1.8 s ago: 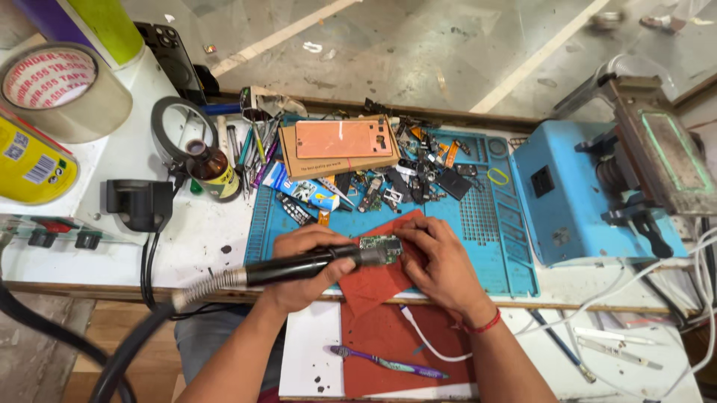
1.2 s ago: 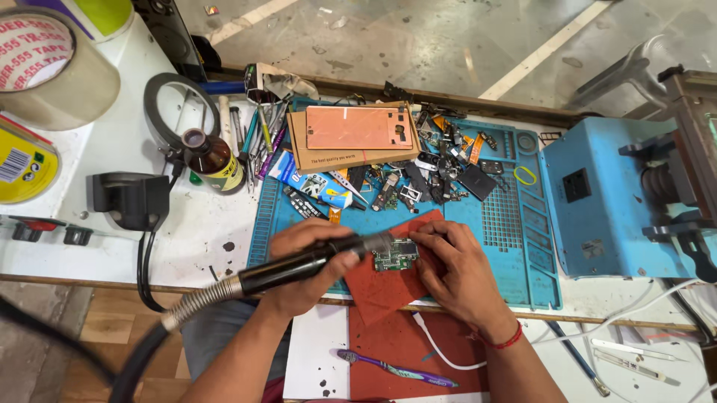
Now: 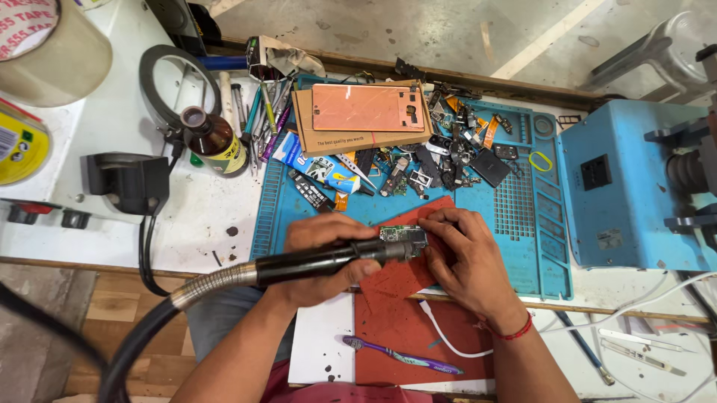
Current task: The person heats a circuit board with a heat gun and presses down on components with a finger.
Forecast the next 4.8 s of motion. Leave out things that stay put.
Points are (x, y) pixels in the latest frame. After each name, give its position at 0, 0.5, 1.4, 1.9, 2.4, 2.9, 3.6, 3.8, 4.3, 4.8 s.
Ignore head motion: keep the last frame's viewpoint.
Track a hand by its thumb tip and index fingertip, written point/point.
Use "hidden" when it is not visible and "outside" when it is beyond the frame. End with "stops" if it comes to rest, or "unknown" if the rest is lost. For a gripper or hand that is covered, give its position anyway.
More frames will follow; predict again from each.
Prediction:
left hand: (377, 269)/(373, 235) (374, 271)/(370, 237) (372, 263)/(363, 229) (375, 278)/(371, 240) (381, 280)/(373, 242) (379, 264)/(368, 227) (375, 265)/(365, 230) (369, 248)/(353, 217) (377, 267)/(366, 228) (379, 279)/(373, 237)

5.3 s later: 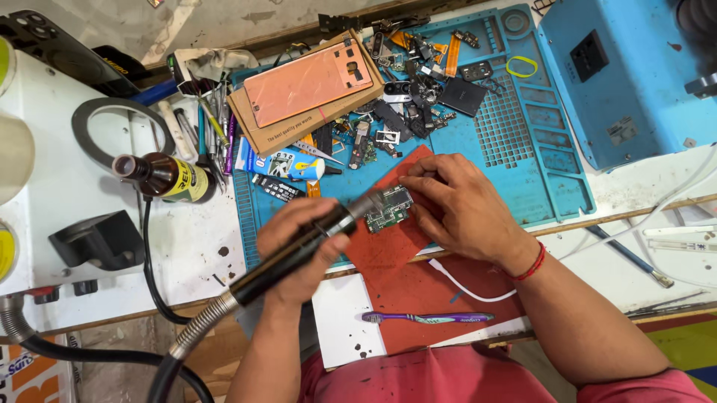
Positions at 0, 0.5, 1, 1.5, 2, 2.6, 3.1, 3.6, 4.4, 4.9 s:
black hot air gun with hose: (297, 252) (295, 253) (306, 259) (302, 262) (297, 256) (296, 261) (297, 263) (294, 269) (286, 254) (295, 259)
small green circuit board: (388, 209) (388, 209) (388, 209) (390, 203) (391, 197) (392, 201) (398, 199) stops
left hand: (349, 241)/(329, 207) (347, 241)/(335, 209) (360, 263)/(349, 221) (356, 253)/(339, 217) (346, 241)/(329, 209) (355, 260)/(342, 225) (348, 251)/(338, 220) (349, 265)/(341, 228) (339, 235)/(323, 209) (352, 258)/(339, 221)
right hand: (418, 210)/(404, 181) (419, 211)/(407, 182) (416, 208)/(404, 181) (421, 209)/(412, 179) (416, 211)/(418, 180) (414, 225)/(391, 171) (498, 147)/(493, 95) (419, 228)/(404, 163) (421, 227)/(399, 165) (418, 222)/(401, 163)

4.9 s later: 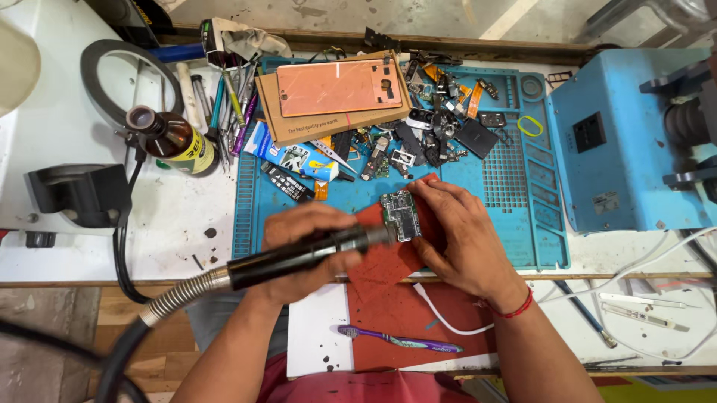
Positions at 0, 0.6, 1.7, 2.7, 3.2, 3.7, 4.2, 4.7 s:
black hot air gun with hose: (303, 253) (289, 249) (295, 254) (287, 249) (302, 249) (313, 255) (308, 255) (305, 245)
small green circuit board: (400, 215) (400, 215) (399, 209) (392, 232) stops
left hand: (360, 262)/(352, 224) (346, 240)/(336, 211) (352, 254)/(344, 219) (346, 242)/(335, 214) (362, 252)/(352, 217) (366, 257)/(357, 221) (361, 252)/(349, 218) (362, 248)/(350, 213)
right hand: (417, 241)/(416, 183) (416, 240)/(415, 182) (407, 243)/(416, 195) (418, 242)/(409, 209) (420, 238)/(415, 206) (424, 239)/(417, 204) (421, 239)/(416, 208) (417, 233)/(418, 202)

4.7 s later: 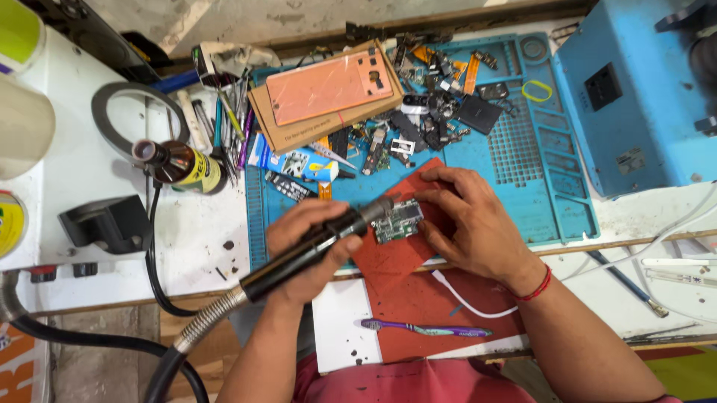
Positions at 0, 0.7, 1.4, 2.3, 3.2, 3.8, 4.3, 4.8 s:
black hot air gun with hose: (307, 251) (294, 257) (296, 255) (301, 255) (302, 258) (307, 256) (306, 261) (305, 265)
left hand: (363, 248)/(349, 214) (353, 249)/(341, 218) (353, 259)/(342, 220) (356, 249)/(343, 218) (356, 251)/(345, 224) (360, 248)/(345, 217) (363, 245)/(343, 217) (366, 259)/(348, 216)

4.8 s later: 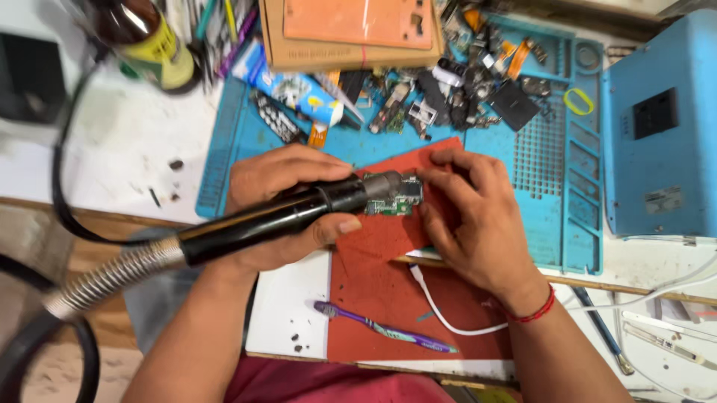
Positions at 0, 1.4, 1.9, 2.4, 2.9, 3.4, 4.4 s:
black hot air gun with hose: (280, 217) (274, 215) (261, 191) (264, 203) (273, 211) (253, 214) (267, 199)
left hand: (359, 230)/(351, 173) (350, 217)/(343, 181) (336, 193)/(330, 162) (348, 205)/(337, 170) (353, 210)/(338, 171) (343, 203)/(331, 168) (353, 192)/(336, 158)

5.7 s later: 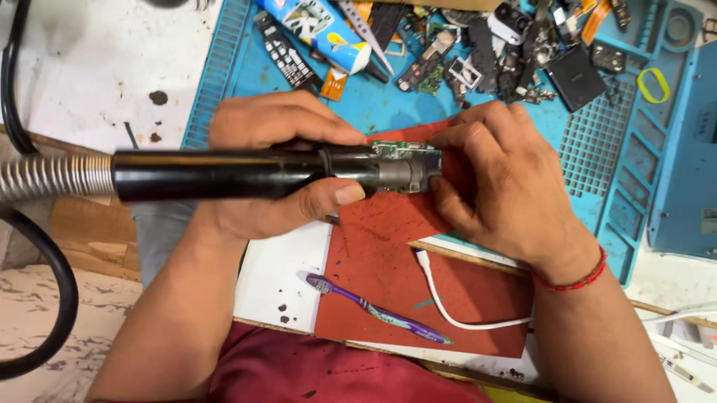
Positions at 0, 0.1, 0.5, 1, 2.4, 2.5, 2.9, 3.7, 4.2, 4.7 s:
black hot air gun with hose: (255, 175) (250, 170) (263, 181) (267, 168) (256, 171) (261, 184) (237, 179) (257, 167) (240, 150) (260, 157)
left hand: (356, 183)/(348, 133) (360, 175)/(346, 125) (360, 180)/(343, 133) (365, 188)/(349, 138) (353, 175)/(345, 134) (347, 181)/(340, 137) (336, 185)/(327, 132) (363, 165)/(347, 122) (355, 150)/(340, 107) (366, 164)/(353, 121)
right hand: (441, 181)/(443, 140) (438, 182)/(442, 138) (447, 178)/(458, 136) (462, 179)/(470, 133) (457, 178)/(460, 132) (454, 180)/(457, 134) (454, 173)/(455, 130) (453, 166)/(451, 122) (453, 164)/(455, 120) (456, 172)/(455, 126)

